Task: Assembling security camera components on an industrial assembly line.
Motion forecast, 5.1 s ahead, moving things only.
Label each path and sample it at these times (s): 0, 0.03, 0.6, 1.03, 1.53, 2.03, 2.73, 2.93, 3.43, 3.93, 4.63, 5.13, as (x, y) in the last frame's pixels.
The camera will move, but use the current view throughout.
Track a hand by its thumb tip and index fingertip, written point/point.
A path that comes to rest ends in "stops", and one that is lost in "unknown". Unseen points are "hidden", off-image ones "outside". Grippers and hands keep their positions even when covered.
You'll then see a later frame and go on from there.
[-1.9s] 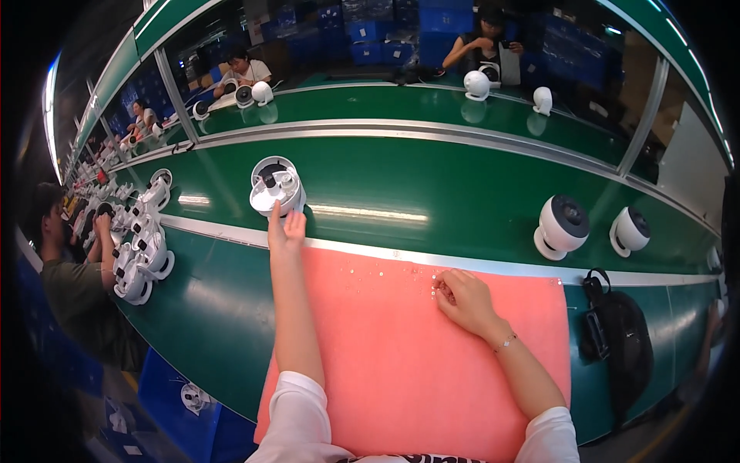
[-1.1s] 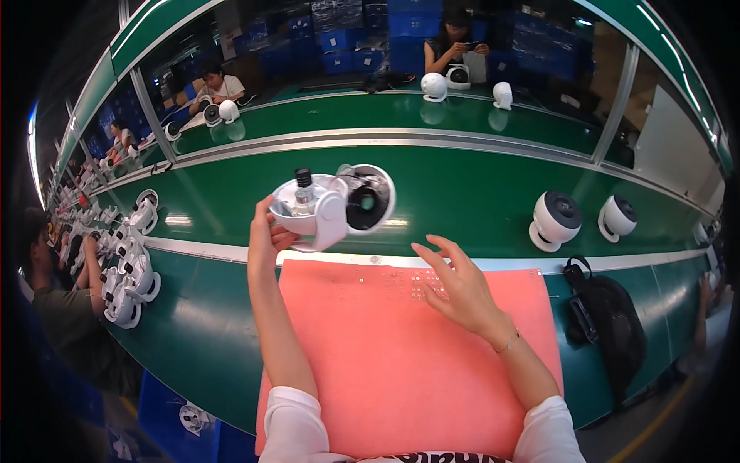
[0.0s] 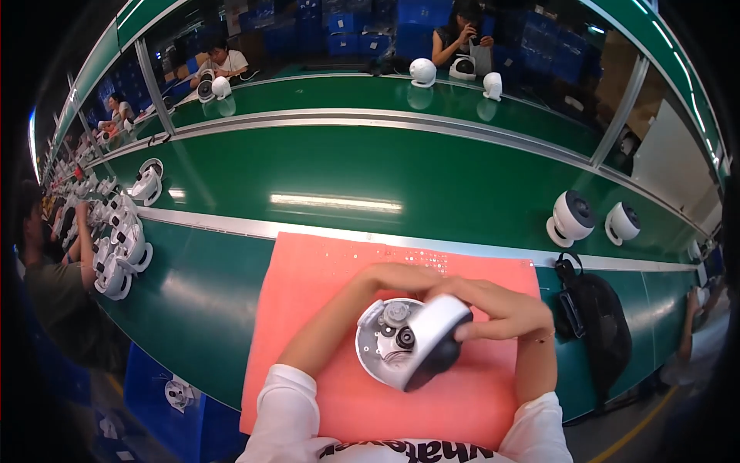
white dome security camera with black face: (410, 340) (415, 348) (417, 336) (414, 332) (414, 333) (416, 336) (422, 334) (425, 338) (470, 304) (589, 215) (516, 206) (498, 201)
left hand: (444, 288)/(444, 296) (446, 275)/(446, 288) (388, 384)/(362, 357) (381, 359)/(344, 357) (384, 355)/(342, 367) (383, 357)/(346, 366) (381, 353)/(337, 361) (385, 354)/(368, 351) (406, 350)/(378, 272) (394, 200)/(416, 174) (439, 193)/(446, 198) (455, 206)/(439, 196)
right hand: (453, 341)/(431, 306) (465, 353)/(440, 319) (444, 347)/(436, 311) (418, 306)/(433, 308) (410, 328)/(425, 293) (419, 369)/(392, 350) (407, 309)/(411, 290) (403, 308)/(410, 313) (415, 335)/(424, 262) (460, 264)/(516, 188) (479, 218)/(479, 205) (482, 213)/(470, 213)

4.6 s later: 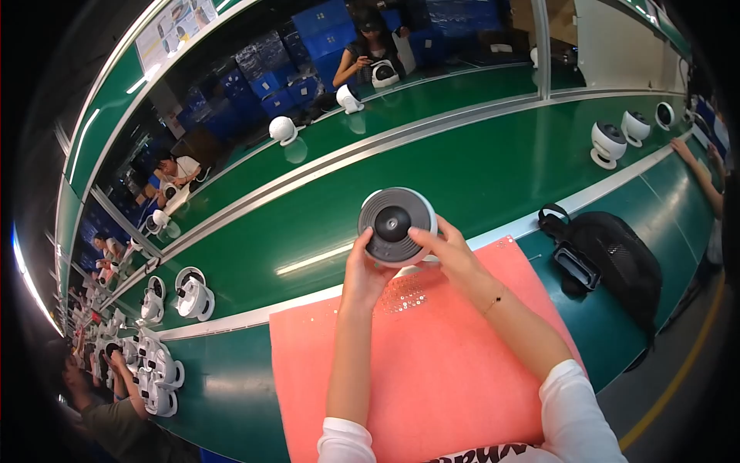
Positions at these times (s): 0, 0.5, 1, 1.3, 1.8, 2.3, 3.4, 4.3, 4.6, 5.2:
white dome security camera with black face: (397, 227) (386, 225) (396, 212) stops
white dome security camera with black face: (193, 294) (193, 294) (193, 294) (193, 294) (193, 294) (193, 294) (187, 305) (214, 314) (223, 316) (372, 362)
left hand: (366, 226)/(383, 222) (390, 228)/(381, 221) (396, 253)/(400, 248) (405, 259)/(406, 256) (409, 260)/(407, 256) (412, 259)/(410, 257) (239, 278)/(242, 280) (249, 263)/(278, 263) (254, 265)/(281, 263) (376, 326)/(383, 328)
right hand: (413, 232)/(420, 212) (422, 220)/(418, 223) (424, 209)/(421, 225) (409, 257)/(404, 256) (414, 259)/(407, 260) (416, 257)/(410, 260) (398, 276)/(392, 278) (420, 277)/(376, 276) (394, 302)/(349, 311) (381, 356)/(362, 326)

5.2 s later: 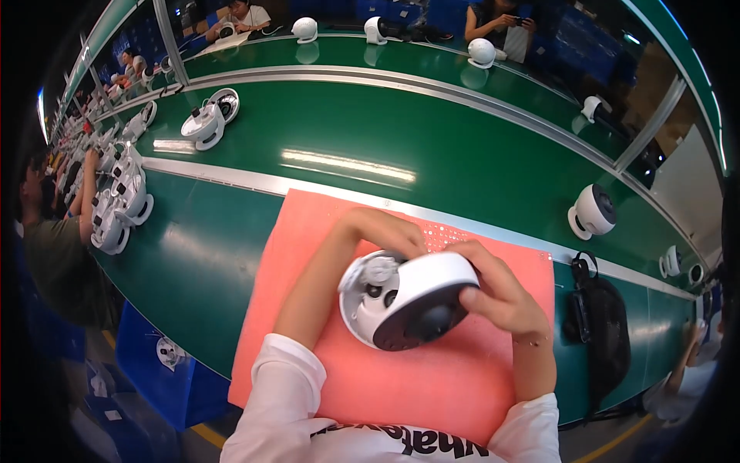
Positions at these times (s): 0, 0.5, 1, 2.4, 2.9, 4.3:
white dome security camera with black face: (407, 300) (432, 297) (426, 305) (441, 300) (430, 302) (541, 187)
left hand: (423, 263)/(419, 268) (351, 280)/(343, 279) (373, 322)/(348, 307) (383, 310)/(335, 305) (385, 306)/(370, 305) (397, 154)/(423, 139)
right hand: (457, 303)/(441, 260) (458, 307)/(449, 269) (432, 261)/(444, 275) (415, 312)/(411, 287) (420, 263)/(417, 257) (456, 235)/(517, 173)

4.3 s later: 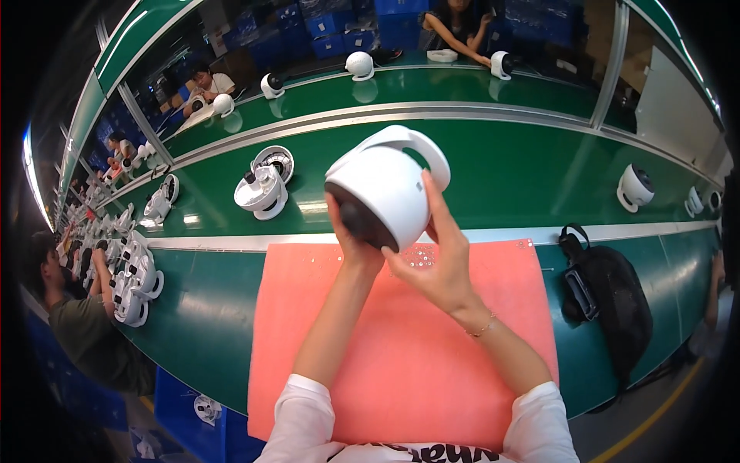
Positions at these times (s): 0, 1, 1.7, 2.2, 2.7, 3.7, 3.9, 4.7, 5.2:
white dome security camera with black face: (385, 191) (446, 201) (472, 184) stops
white dome security camera with black face: (265, 183) (265, 183) (309, 174) (318, 179) (378, 203) (346, 312) (345, 318) stops
left hand: (320, 195)/(354, 171) (435, 237)/(414, 197) (299, 188)/(298, 196) (302, 191)/(301, 195) (312, 187)/(332, 199) (331, 267)/(340, 278) (342, 341)/(336, 326) (350, 329)/(314, 341) (348, 331)/(313, 339)
right hand: (391, 253)/(429, 175) (494, 180)/(455, 175) (481, 187)/(493, 194) (449, 220)/(468, 181) (461, 248)/(442, 235) (395, 275)/(395, 264) (384, 304)/(386, 275) (385, 271)/(415, 291) (367, 336)/(360, 304)

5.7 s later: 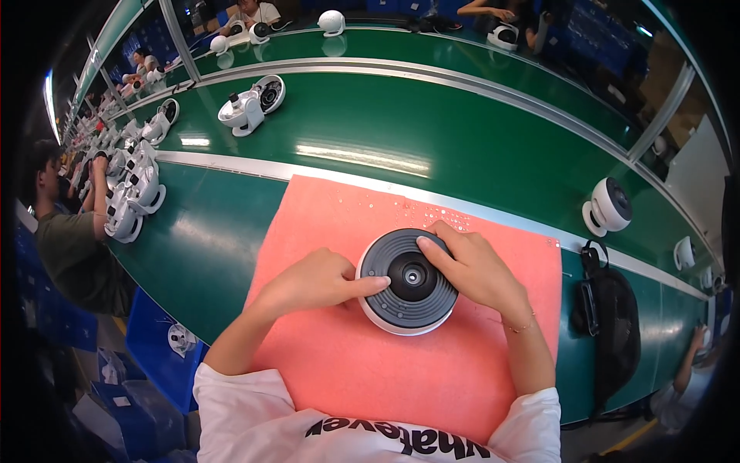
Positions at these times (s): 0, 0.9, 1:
white dome security camera with black face: (408, 280) (399, 273) (400, 266)
left hand: (386, 284)/(346, 299) (387, 312)/(371, 253) (386, 311)/(365, 243)
right hand: (424, 242)/(429, 245) (407, 254)/(419, 229) (406, 262)/(420, 223)

